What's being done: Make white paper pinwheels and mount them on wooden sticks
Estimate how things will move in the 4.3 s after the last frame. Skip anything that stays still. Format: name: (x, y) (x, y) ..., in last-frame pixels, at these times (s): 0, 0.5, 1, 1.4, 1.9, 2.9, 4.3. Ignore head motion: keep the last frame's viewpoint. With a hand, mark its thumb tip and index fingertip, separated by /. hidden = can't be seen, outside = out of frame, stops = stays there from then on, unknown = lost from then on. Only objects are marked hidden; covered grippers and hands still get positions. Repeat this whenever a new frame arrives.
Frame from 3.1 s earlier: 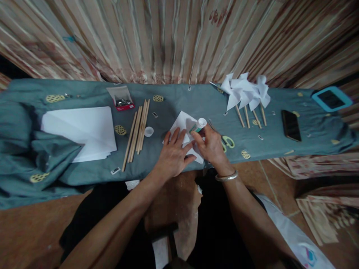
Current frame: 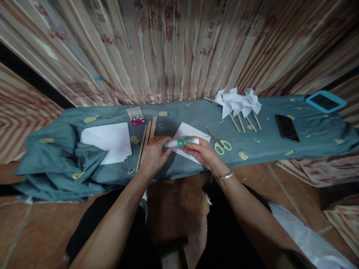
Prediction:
green and white glue stick: (184, 142) (182, 145) (178, 141) (166, 134) stops
white glue stick cap: (169, 143) (172, 147) (168, 147) (158, 140) stops
left hand: (170, 146)/(172, 141) (175, 149)/(177, 144) (171, 149)/(171, 141) (161, 141)/(158, 136) (182, 161)/(187, 154) (189, 162)/(192, 160) (189, 158)/(192, 154)
right hand: (185, 144)/(185, 140) (183, 146)/(183, 143) (188, 140)/(189, 137) (202, 145)/(201, 140) (202, 164)/(195, 153) (199, 160)/(197, 159) (196, 150)/(195, 152)

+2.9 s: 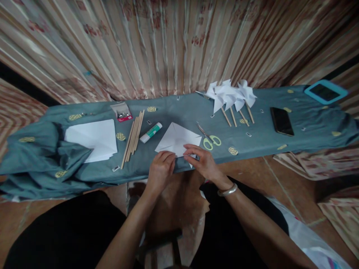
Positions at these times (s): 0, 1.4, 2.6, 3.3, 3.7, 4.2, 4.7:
left hand: (174, 159)/(179, 156) (175, 156)/(179, 151) (175, 155)/(178, 152) (176, 157)/(178, 152) (174, 157)/(178, 152) (162, 148)/(170, 143) (183, 163)/(186, 161)
right hand: (185, 157)/(183, 156) (183, 147)/(182, 149) (183, 153)/(174, 143) (182, 150)/(174, 147) (193, 139)/(188, 130) (197, 149)/(193, 138) (203, 153)/(193, 143)

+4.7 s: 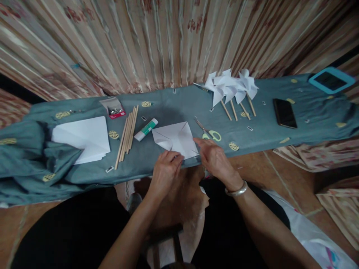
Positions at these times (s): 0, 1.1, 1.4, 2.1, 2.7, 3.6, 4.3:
left hand: (181, 161)/(184, 159) (176, 155)/(178, 152) (174, 153)/(176, 147) (174, 153)/(177, 150) stops
right hand: (202, 150)/(191, 139) (187, 151)/(184, 148) (182, 145)/(182, 143) (183, 146)/(178, 144) (184, 148)/(175, 142) (178, 150)/(170, 144) (190, 142)/(180, 133)

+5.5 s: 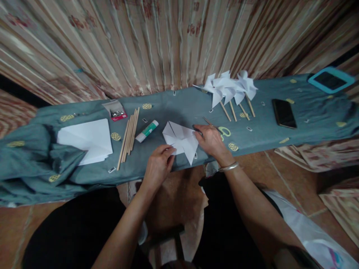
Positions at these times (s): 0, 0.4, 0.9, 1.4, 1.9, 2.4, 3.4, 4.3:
left hand: (173, 155)/(176, 150) (172, 153)/(178, 148) (173, 144)/(179, 140) (186, 159)/(188, 157) (183, 158)/(186, 156) (185, 160)/(191, 153) (183, 157)/(187, 152) (183, 156)/(187, 152)
right hand: (195, 132)/(193, 126) (202, 136)/(199, 130) (201, 148)/(199, 143) (205, 145)/(199, 143) (195, 151)/(192, 150) (188, 145)/(187, 146) stops

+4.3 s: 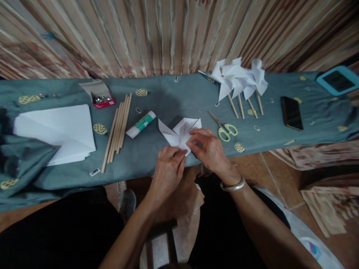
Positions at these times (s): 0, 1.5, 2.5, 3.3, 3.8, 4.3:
white pinwheel paper with diagonal cuts: (181, 137) (181, 138) (181, 136) (181, 139) (180, 144) (188, 142)
left hand: (185, 157)/(189, 153) (184, 157)/(188, 154) (183, 160)/(187, 157) (177, 160)/(184, 150) (173, 164)/(179, 152) (195, 171)/(202, 165)
right hand: (189, 143)/(188, 145) (189, 151)/(181, 142) (182, 150)/(177, 142) (198, 125)/(194, 115) (200, 133)/(197, 128) (214, 138)/(212, 133)

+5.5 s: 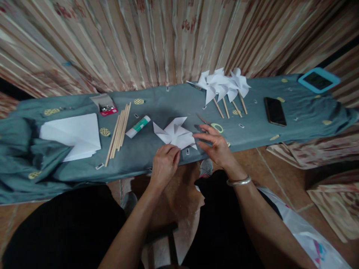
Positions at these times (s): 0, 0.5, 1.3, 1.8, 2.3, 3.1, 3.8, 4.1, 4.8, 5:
left hand: (178, 152)/(181, 150) (178, 152)/(179, 143) (180, 155)/(185, 151) (178, 153)/(182, 150) (178, 152)/(181, 149) (176, 150)/(180, 149) (176, 150)/(180, 149) (175, 150)/(180, 148) (176, 155)/(179, 151) (170, 162)/(174, 153)
right hand: (198, 142)/(192, 137) (182, 140)/(179, 140) (179, 139)/(175, 139) (176, 137)/(173, 131) (187, 146)/(176, 141) (185, 146)/(175, 142) (181, 145)/(173, 141) (181, 144)/(173, 139) (176, 147)/(170, 140) (178, 147)/(170, 140)

